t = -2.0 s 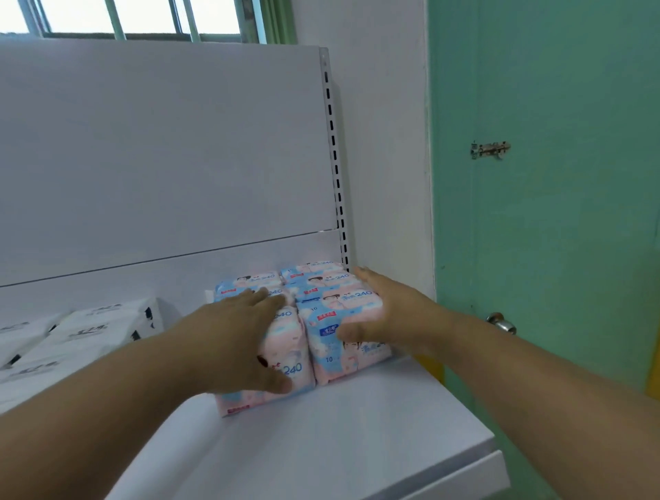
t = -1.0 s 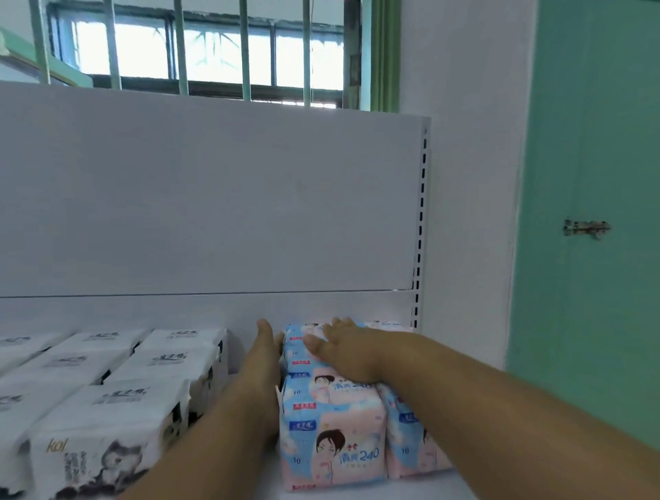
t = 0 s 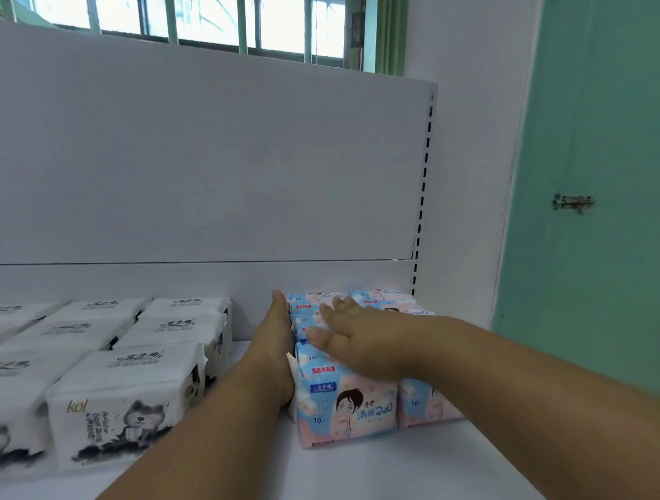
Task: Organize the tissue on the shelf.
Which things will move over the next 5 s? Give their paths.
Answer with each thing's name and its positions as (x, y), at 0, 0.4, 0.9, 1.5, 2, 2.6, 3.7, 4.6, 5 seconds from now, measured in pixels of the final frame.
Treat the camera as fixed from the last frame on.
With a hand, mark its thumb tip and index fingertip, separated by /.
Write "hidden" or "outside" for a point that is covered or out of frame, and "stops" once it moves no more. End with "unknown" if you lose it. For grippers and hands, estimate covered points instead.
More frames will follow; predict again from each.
bunch of pink and blue tissue packs: (366, 376) (376, 363) (385, 359) (389, 357) (388, 364) (379, 358) (379, 357) (392, 371) (398, 370)
left hand: (279, 289)/(320, 311) (284, 278)/(289, 290) (387, 410)/(374, 305) (408, 339)/(365, 304) (407, 346)/(359, 311) (417, 332)/(389, 298) (415, 333)/(388, 300) (441, 343)/(422, 311) (467, 339)/(427, 300)
right hand: (311, 332)/(321, 300) (338, 383)/(347, 299) (402, 414)/(378, 313) (397, 344)/(384, 307) (399, 367)/(381, 304) (432, 273)/(397, 300) (437, 282)/(405, 301) (471, 288)/(421, 309) (478, 294)/(425, 316)

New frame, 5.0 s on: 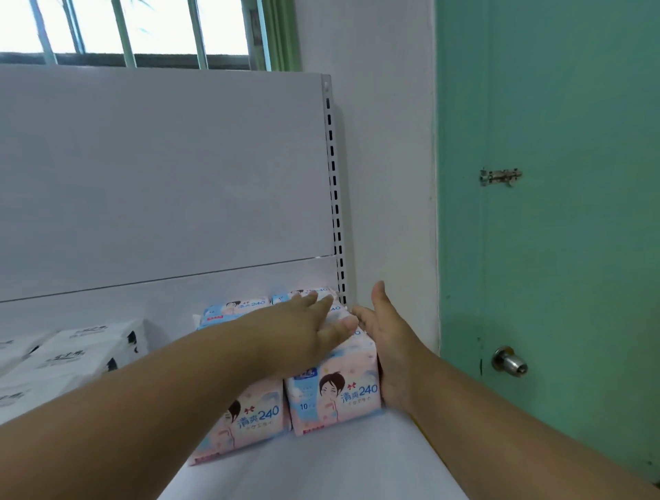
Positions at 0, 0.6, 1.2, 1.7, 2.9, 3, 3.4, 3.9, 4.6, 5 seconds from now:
bunch of pink and blue tissue packs: (294, 371) (299, 363) (281, 364) (279, 361) (281, 361) (284, 362) (281, 350) (278, 361) (278, 361) (281, 356)
left hand: (355, 331)/(333, 294) (333, 407)/(326, 305) (270, 426)/(266, 301) (213, 322)/(206, 308) (216, 319)/(206, 307) (221, 312)/(208, 283) (261, 325)/(256, 306) (268, 421)/(267, 317) (151, 311)/(183, 332) (187, 303)/(224, 317)
right hand: (378, 282)/(329, 311) (380, 283)/(326, 316) (321, 295)/(327, 273) (290, 422)/(279, 313) (254, 303)/(270, 282) (275, 301)/(287, 280) (282, 312)/(290, 294) (291, 396)/(292, 307) (363, 271)/(332, 306) (355, 269)/(333, 295)

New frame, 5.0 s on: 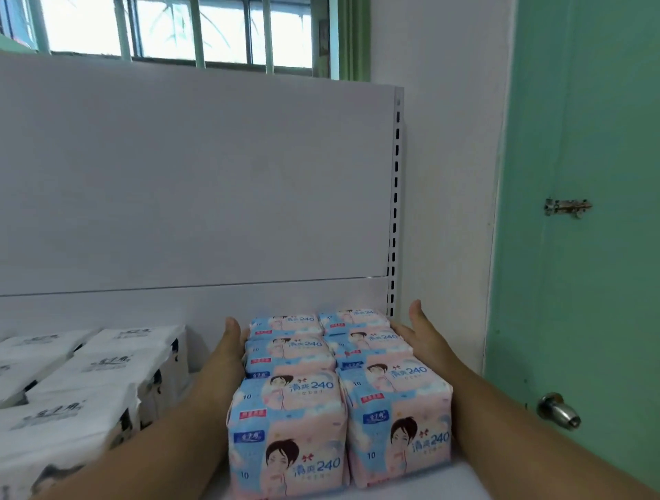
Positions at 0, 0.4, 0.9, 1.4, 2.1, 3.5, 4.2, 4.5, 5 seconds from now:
bunch of pink and blue tissue packs: (336, 390) (337, 393) (334, 395) (334, 388) (347, 399) (352, 395) (348, 375) (339, 385) (337, 394)
left hand: (239, 318)/(275, 337) (245, 318)/(272, 340) (260, 335)/(259, 338) (260, 330)/(267, 343) (345, 411)/(343, 331) (402, 410)/(386, 337) (375, 330)/(358, 309) (388, 346)/(365, 310) (376, 343)/(358, 317)
right hand: (417, 298)/(384, 323) (408, 305)/(376, 323) (381, 323)/(371, 338) (395, 301)/(369, 327) (429, 316)/(382, 351) (427, 310)/(375, 332) (412, 303)/(371, 319) stops

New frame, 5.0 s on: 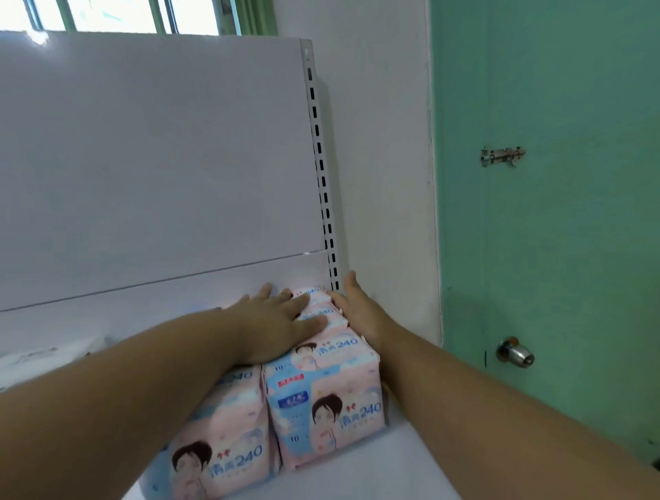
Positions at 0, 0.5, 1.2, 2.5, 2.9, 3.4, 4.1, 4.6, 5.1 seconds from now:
bunch of pink and blue tissue packs: (273, 381) (272, 388) (276, 388) (268, 385) (269, 390) (279, 374) (288, 377) (291, 376) (280, 379)
left hand: (314, 321)/(300, 297) (336, 334)/(315, 308) (338, 368)/(315, 310) (226, 432)/(201, 334) (122, 343)/(185, 375) (121, 302)/(176, 323) (224, 317)/(212, 292) (254, 325)/(243, 293) (241, 454)/(241, 328)
right hand: (351, 274)/(312, 298) (355, 280)/(317, 307) (376, 291)/(315, 325) (282, 460)/(270, 339) (217, 357)/(248, 316) (199, 329)/(233, 296) (237, 306)/(250, 279) (260, 319)/(266, 289) (301, 435)/(283, 332)

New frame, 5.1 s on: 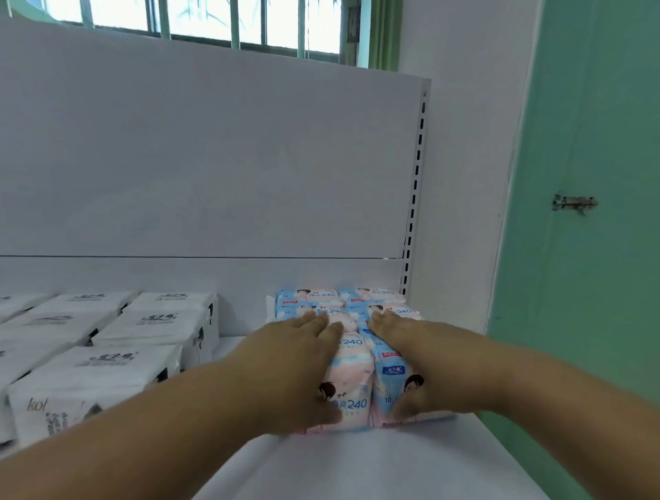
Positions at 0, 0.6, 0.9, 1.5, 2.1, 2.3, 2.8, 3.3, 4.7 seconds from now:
bunch of white cat-print tissue packs: (98, 350) (98, 350) (98, 350) (98, 350) (98, 350) (98, 350) (86, 354) (133, 351) (163, 360)
left hand: (348, 400)/(350, 305) (348, 421)/(316, 349) (342, 409)/(312, 354) (352, 392)/(263, 313) (192, 474)/(151, 308) outside/(39, 321) (30, 423)/(54, 314) outside/(35, 321) outside
right hand: (384, 401)/(369, 318) (421, 428)/(404, 346) (406, 411)/(394, 352) (430, 413)/(423, 322) (234, 433)/(351, 300) (55, 482)/(216, 316) (54, 438)/(149, 327) (122, 315)/(186, 324) (237, 274)/(188, 311)

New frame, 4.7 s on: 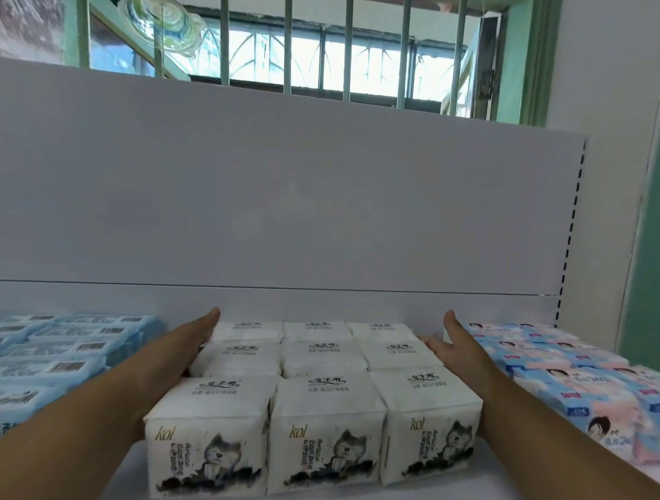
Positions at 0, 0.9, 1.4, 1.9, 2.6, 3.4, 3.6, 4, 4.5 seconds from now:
bunch of white cat-print tissue packs: (318, 387) (328, 383) (324, 378) (314, 379) (319, 391) (314, 389) (305, 379) (298, 374) (315, 385)
left hand: (228, 306)/(229, 330) (323, 386)/(320, 328) (336, 454)/(348, 360) (397, 384)/(370, 337) (404, 362)/(382, 327) (420, 353)/(400, 323) (427, 439)/(420, 343) (423, 435)/(423, 340) (332, 459)/(347, 341)
right hand: (443, 308)/(401, 341) (371, 353)/(379, 342) (373, 442)/(373, 338) (453, 321)/(405, 356) (450, 307)/(409, 352) (431, 306)/(415, 341) (446, 318)/(414, 347) (443, 314)/(421, 339) (380, 448)/(374, 339)

